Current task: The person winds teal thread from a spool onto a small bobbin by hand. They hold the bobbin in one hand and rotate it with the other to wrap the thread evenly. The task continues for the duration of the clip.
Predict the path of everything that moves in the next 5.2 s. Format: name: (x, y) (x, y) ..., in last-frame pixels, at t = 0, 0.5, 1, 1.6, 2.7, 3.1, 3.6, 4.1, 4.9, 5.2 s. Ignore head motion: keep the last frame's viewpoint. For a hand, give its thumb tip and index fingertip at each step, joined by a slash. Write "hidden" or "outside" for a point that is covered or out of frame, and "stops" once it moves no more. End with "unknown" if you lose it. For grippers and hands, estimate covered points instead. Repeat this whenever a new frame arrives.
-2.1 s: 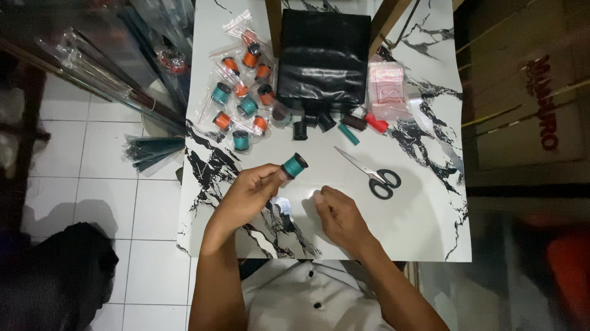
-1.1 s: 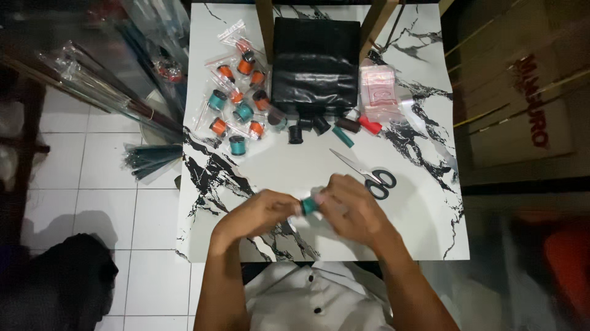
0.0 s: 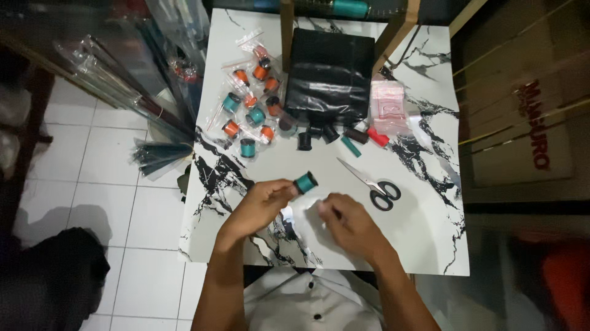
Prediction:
small black bobbin with teal thread: (305, 183) (315, 183) (328, 210) (330, 227) (301, 193) (311, 205) (314, 200) (297, 177) (302, 194) (319, 219)
left hand: (295, 191)/(304, 189) (302, 194)/(313, 195) (312, 217)/(322, 217) (313, 232)/(323, 229) (289, 209)/(302, 205) (299, 216)/(309, 214) (302, 207)/(314, 207) (286, 187)/(297, 184) (286, 203)/(295, 201) (297, 219)/(310, 220)
right hand: (321, 207)/(323, 217) (333, 203)/(329, 203) (344, 188)/(340, 196) (336, 205)/(335, 215) (314, 230)/(314, 236) (336, 201)/(331, 206) (310, 218)/(308, 226) (317, 215)/(314, 221) (321, 215)/(320, 220) (327, 206)/(320, 208)

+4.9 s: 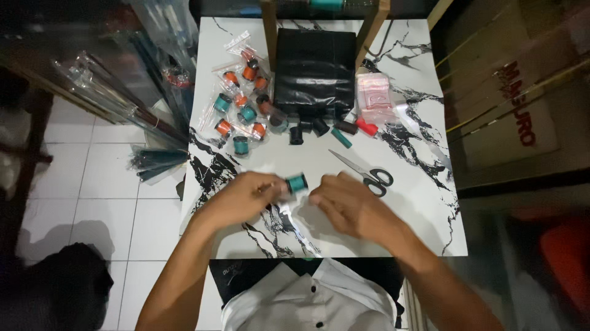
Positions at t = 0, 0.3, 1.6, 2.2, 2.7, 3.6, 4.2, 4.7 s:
small black bobbin with teal thread: (296, 184) (313, 205) (299, 183) (302, 201) (297, 179) (321, 205) (307, 178) (302, 181)
left hand: (280, 193)/(290, 191) (291, 206)/(304, 207) (286, 190)/(291, 198) (284, 203)/(294, 214) (283, 184)/(285, 194) (298, 207)/(309, 208) (284, 189)/(300, 184) (282, 195)/(297, 184)
right hand: (315, 202)/(314, 208) (320, 193)/(314, 195) (318, 221)/(319, 226) (323, 210)/(326, 216) (321, 218)/(317, 221) (329, 183)/(326, 191) (319, 216)/(314, 220) (313, 225)/(314, 228)

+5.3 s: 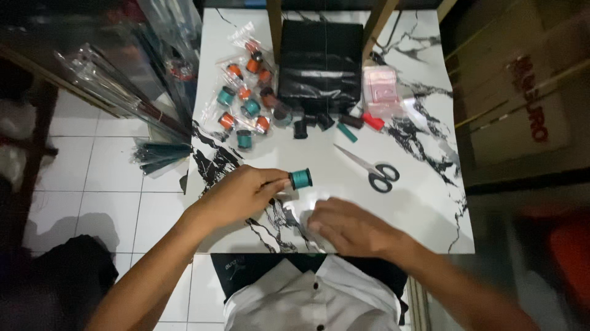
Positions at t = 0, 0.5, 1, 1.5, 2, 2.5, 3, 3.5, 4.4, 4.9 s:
small black bobbin with teal thread: (301, 179) (303, 185) (293, 198) (317, 226) (322, 226) (311, 206) (298, 164) (308, 155) (345, 180) (362, 217)
left hand: (282, 184)/(291, 179) (285, 190)/(294, 184) (275, 209)/(289, 200) (300, 235)/(313, 228) (307, 231)/(319, 228) (299, 210)/(307, 219) (286, 168)/(293, 184) (294, 158)/(300, 172) (328, 183)/(339, 185) (342, 212)/(352, 220)
right hand: (312, 224)/(310, 230) (306, 230)/(309, 239) (297, 225)/(298, 229) (326, 224)/(330, 238) (323, 193)/(321, 199) (324, 190)/(315, 183) (307, 192)/(305, 192) (306, 199)/(304, 197) (358, 184)/(352, 189) (367, 185)/(362, 189)

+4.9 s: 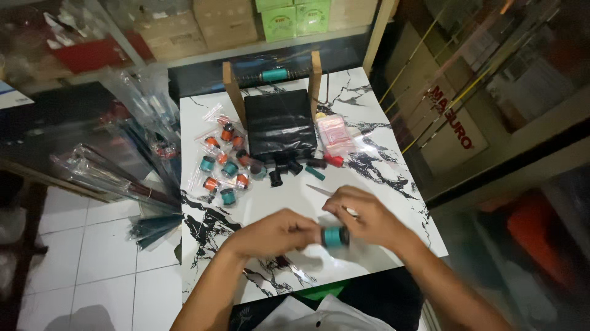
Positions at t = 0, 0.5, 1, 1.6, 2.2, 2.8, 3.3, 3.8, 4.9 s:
small black bobbin with teal thread: (334, 237) (334, 249) (336, 250) (336, 246) (329, 244) (326, 238) (331, 246) (326, 251) (321, 243)
left hand: (316, 237)/(326, 242) (320, 249)/(328, 252) (320, 248)/(328, 255) (319, 247)/(330, 248) (311, 244)/(322, 245) (308, 239)/(319, 239) (315, 248)/(321, 254) (307, 249)/(317, 248) (298, 244)/(312, 243)
right hand: (329, 209)/(326, 214) (333, 209)/(330, 210) (335, 208)/(331, 209) (331, 214)/(325, 218) (320, 217)/(318, 224) (325, 217)/(322, 220) (329, 218)/(312, 213) (323, 209)/(316, 210) (320, 215)/(312, 217)

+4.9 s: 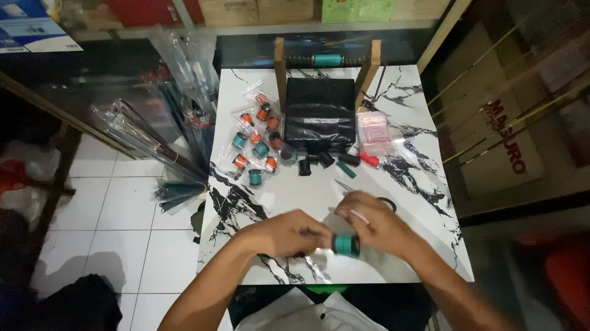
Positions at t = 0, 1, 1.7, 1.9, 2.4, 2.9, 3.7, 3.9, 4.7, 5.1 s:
small black bobbin with teal thread: (346, 245) (341, 244) (318, 205) (332, 249) (327, 251) (320, 239) (323, 255) (311, 245) (327, 281) (326, 285)
left hand: (322, 241)/(336, 242) (325, 240)/(335, 244) (302, 210)/(311, 208) (314, 247)/(323, 248) (309, 251)/(318, 253) (304, 241)/(312, 242) (306, 257)/(318, 257) (296, 249)/(303, 245) (312, 281)/(322, 280) (312, 281)/(321, 281)
right hand: (348, 215)/(339, 216) (348, 215)/(339, 214) (324, 255)/(323, 254) (350, 231)/(342, 232) (347, 246)/(337, 243) (337, 255)/(334, 254) (328, 251)/(316, 247) (324, 287)/(319, 291) (328, 245)/(323, 244) (334, 261)/(325, 260)

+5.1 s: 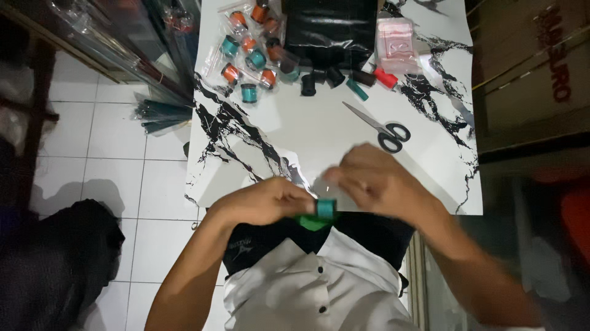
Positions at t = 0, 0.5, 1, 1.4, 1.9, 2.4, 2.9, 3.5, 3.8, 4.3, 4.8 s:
small black bobbin with teal thread: (325, 209) (326, 205) (327, 189) (329, 167) (322, 163) (316, 159) (318, 162) (318, 151) (333, 182) (333, 173) (336, 185)
left hand: (311, 204)/(321, 206) (308, 203)/(319, 203) (309, 194)/(319, 192) (312, 176)/(323, 173) (308, 169)/(319, 166) (301, 165)/(310, 164) (303, 165)/(312, 167) (306, 156)/(315, 165) (320, 181)/(315, 195) (322, 173)/(318, 187) (317, 182)/(326, 183)
right hand: (338, 183)/(327, 182) (338, 186)/(323, 185) (347, 208)/(338, 208) (336, 192)/(330, 193) (329, 179)/(326, 183) (323, 178)/(322, 183) (332, 174)/(330, 181) (331, 189)/(319, 186) (339, 151)/(327, 149) (342, 151)/(330, 145) (347, 152)/(340, 153)

